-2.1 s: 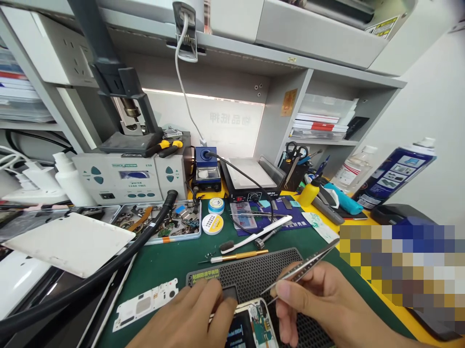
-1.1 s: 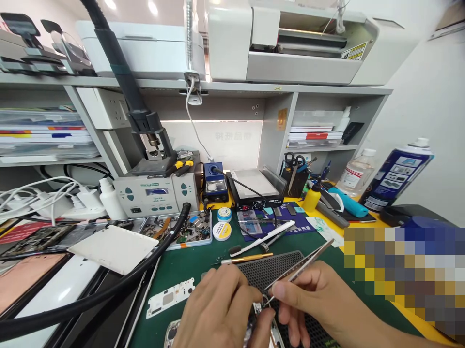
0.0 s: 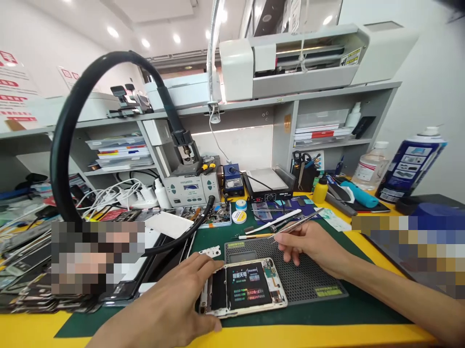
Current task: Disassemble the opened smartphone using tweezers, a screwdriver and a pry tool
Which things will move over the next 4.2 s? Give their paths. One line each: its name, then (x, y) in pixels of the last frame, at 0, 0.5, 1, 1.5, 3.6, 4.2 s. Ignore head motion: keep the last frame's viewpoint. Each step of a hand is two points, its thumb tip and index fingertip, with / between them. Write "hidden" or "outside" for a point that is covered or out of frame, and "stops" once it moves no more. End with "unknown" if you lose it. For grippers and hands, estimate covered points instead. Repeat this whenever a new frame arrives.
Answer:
opened white smartphone with black battery: (242, 288) (257, 284) (262, 252) (253, 243) (232, 232) (234, 236)
perforated metal tweezers: (298, 224) (298, 247) (298, 234) (292, 235) (285, 243) (286, 241)
left hand: (210, 313)/(226, 266) (216, 294)/(245, 246) (231, 240)/(222, 201) (253, 217)/(255, 214) (226, 208)/(253, 224) (231, 211)/(253, 225)
right hand: (274, 238)/(279, 247) (288, 282)/(277, 278) (282, 255)/(283, 261) (277, 247)/(267, 251) (256, 247)/(263, 268) (256, 249)/(255, 264)

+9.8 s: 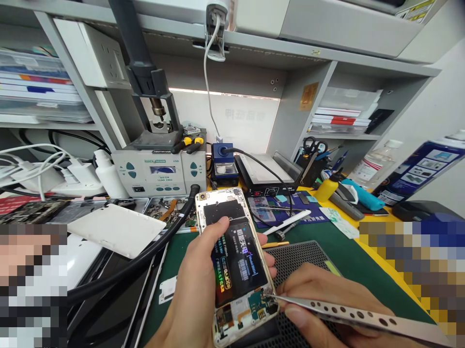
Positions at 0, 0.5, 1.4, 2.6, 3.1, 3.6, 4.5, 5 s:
perforated metal tweezers: (350, 315) (354, 311) (353, 305) (329, 280) (336, 283) (336, 283) (352, 294) (353, 299)
left hand: (236, 223)/(262, 238) (234, 223)/(261, 236) (234, 219)/(261, 239) (231, 224)/(254, 233) (232, 223)/(252, 234) (231, 223)/(251, 233) (238, 228)/(249, 232) (236, 228)/(245, 223)

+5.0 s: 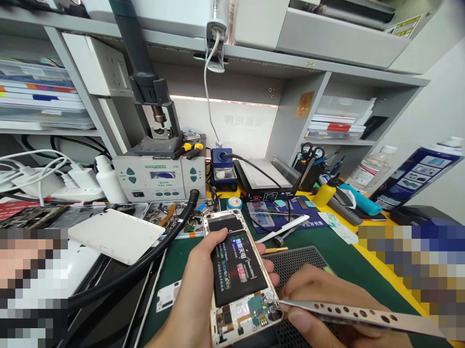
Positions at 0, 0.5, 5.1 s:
perforated metal tweezers: (349, 305) (350, 309) (347, 289)

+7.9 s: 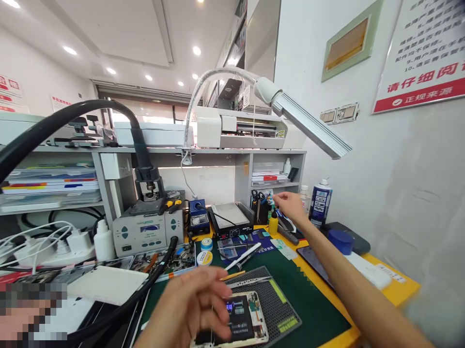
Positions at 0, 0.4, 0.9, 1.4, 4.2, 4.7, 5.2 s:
blue-handled pry tool: hidden (263, 197) (208, 238) (175, 240) (222, 268) stops
small yellow squeeze bottle with black nozzle: (273, 223) (273, 223) (273, 223) (273, 226) (277, 306) stops
left hand: (216, 259)/(222, 264) (200, 247)/(201, 256) (211, 252)/(217, 255) (196, 242)/(196, 259) (231, 280)/(226, 297) (229, 280)/(217, 295) (233, 279)/(216, 293)
right hand: (266, 205)/(267, 202) (263, 186)/(265, 184) (232, 229)/(231, 239) (263, 222)/(266, 218) (265, 319)/(264, 305) unknown

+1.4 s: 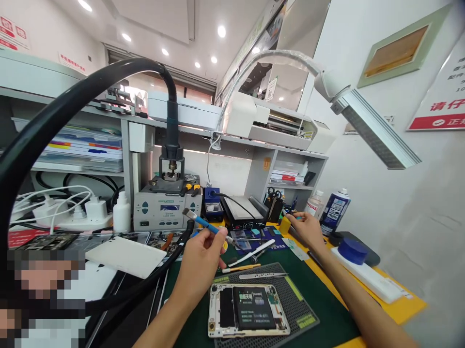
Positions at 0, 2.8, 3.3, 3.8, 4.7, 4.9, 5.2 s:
blue-handled pry tool: (206, 223) (245, 258) (244, 258) (244, 258) (244, 259) (242, 256) (238, 247)
small yellow squeeze bottle with black nozzle: (286, 224) (290, 298) (289, 299) (289, 301) (290, 296) (293, 261) (293, 220)
left hand: (228, 229)/(226, 246) (256, 271)/(250, 286) (253, 271)/(242, 283) (256, 270)/(239, 281) (254, 270)/(239, 281) (253, 265)/(240, 280) (252, 254)/(241, 275)
right hand: (282, 219)/(283, 216) (290, 313)/(285, 299) unknown

